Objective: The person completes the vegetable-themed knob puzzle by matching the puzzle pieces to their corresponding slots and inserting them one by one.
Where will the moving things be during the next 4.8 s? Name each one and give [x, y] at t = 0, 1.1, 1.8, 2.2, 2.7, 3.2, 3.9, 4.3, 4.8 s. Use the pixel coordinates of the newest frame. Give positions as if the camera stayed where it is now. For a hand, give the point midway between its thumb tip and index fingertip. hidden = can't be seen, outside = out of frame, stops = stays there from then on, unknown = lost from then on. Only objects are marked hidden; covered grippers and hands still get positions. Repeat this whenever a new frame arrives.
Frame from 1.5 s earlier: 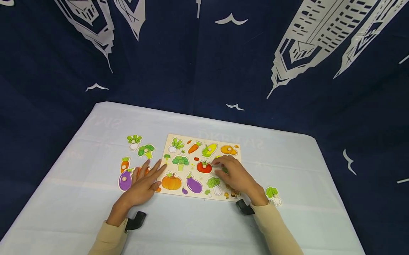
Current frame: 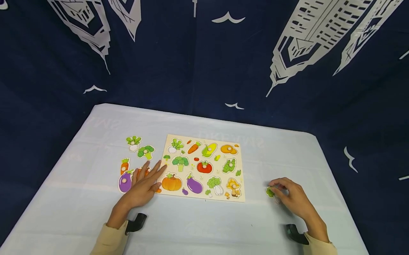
green and white cabbage puzzle piece: [273, 195] [273, 194] [264, 187] [258, 184] [244, 179] [228, 183] [216, 185] stops
right hand: [275, 188] [278, 196] [270, 189] [262, 186] [249, 183] [232, 185] [219, 187] [217, 188] [234, 172]

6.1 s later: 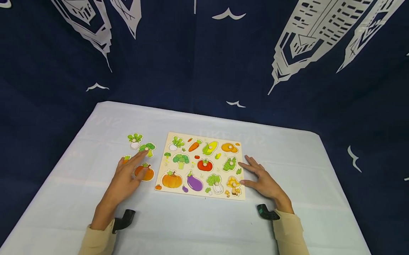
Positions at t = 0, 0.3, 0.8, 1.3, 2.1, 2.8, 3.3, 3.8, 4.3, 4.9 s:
orange pumpkin puzzle piece: [144, 173] [144, 173] [144, 173] [145, 173] [147, 172] [158, 176] [168, 180] [171, 180] stops
left hand: [152, 161] [146, 162] [147, 170] [150, 174] [151, 173] [163, 177] [173, 181] [177, 182] [178, 182] [168, 176]

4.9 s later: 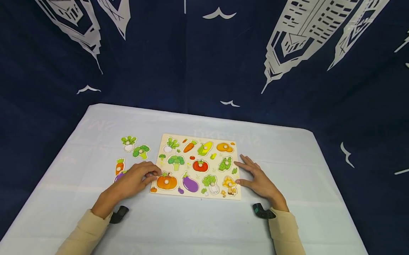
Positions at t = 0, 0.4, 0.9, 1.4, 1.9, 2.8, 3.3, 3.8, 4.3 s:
purple eggplant puzzle piece: [120, 178] [120, 178] [120, 178] [121, 182] [123, 182] [143, 178] [166, 183] [180, 182] [187, 184]
left hand: [163, 178] [150, 173] [129, 181] [124, 182] [127, 182] [147, 178] [171, 183] [184, 181] [190, 183]

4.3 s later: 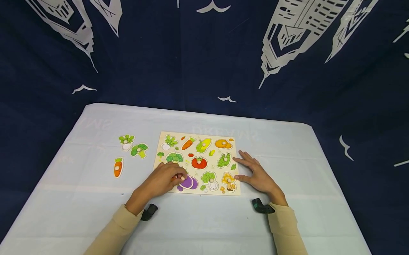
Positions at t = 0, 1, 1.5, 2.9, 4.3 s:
left hand: [189, 180] [193, 183] [194, 183] [140, 150] [148, 150]

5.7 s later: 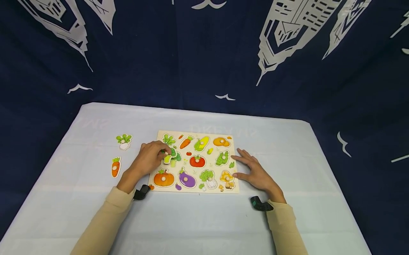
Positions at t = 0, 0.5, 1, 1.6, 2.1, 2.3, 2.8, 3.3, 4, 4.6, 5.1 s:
orange carrot puzzle piece: [116, 167] [116, 167] [116, 167] [116, 167] [116, 167] [116, 167] [116, 167] [115, 169] [117, 168] [140, 159] [163, 155]
left hand: [174, 155] [178, 158] [179, 159] [173, 157] [148, 160] [139, 160] [121, 163] [121, 170] [122, 169] [146, 160] [169, 155]

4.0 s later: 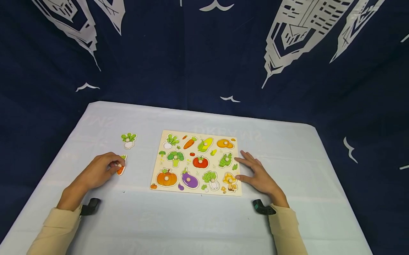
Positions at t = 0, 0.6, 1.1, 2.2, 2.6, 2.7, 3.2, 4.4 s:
orange carrot puzzle piece: [121, 166] [144, 158] [167, 155] [189, 144] stops
left hand: [126, 167] [150, 159] [172, 155] [194, 145] [195, 145] [196, 143] [171, 138] [134, 139]

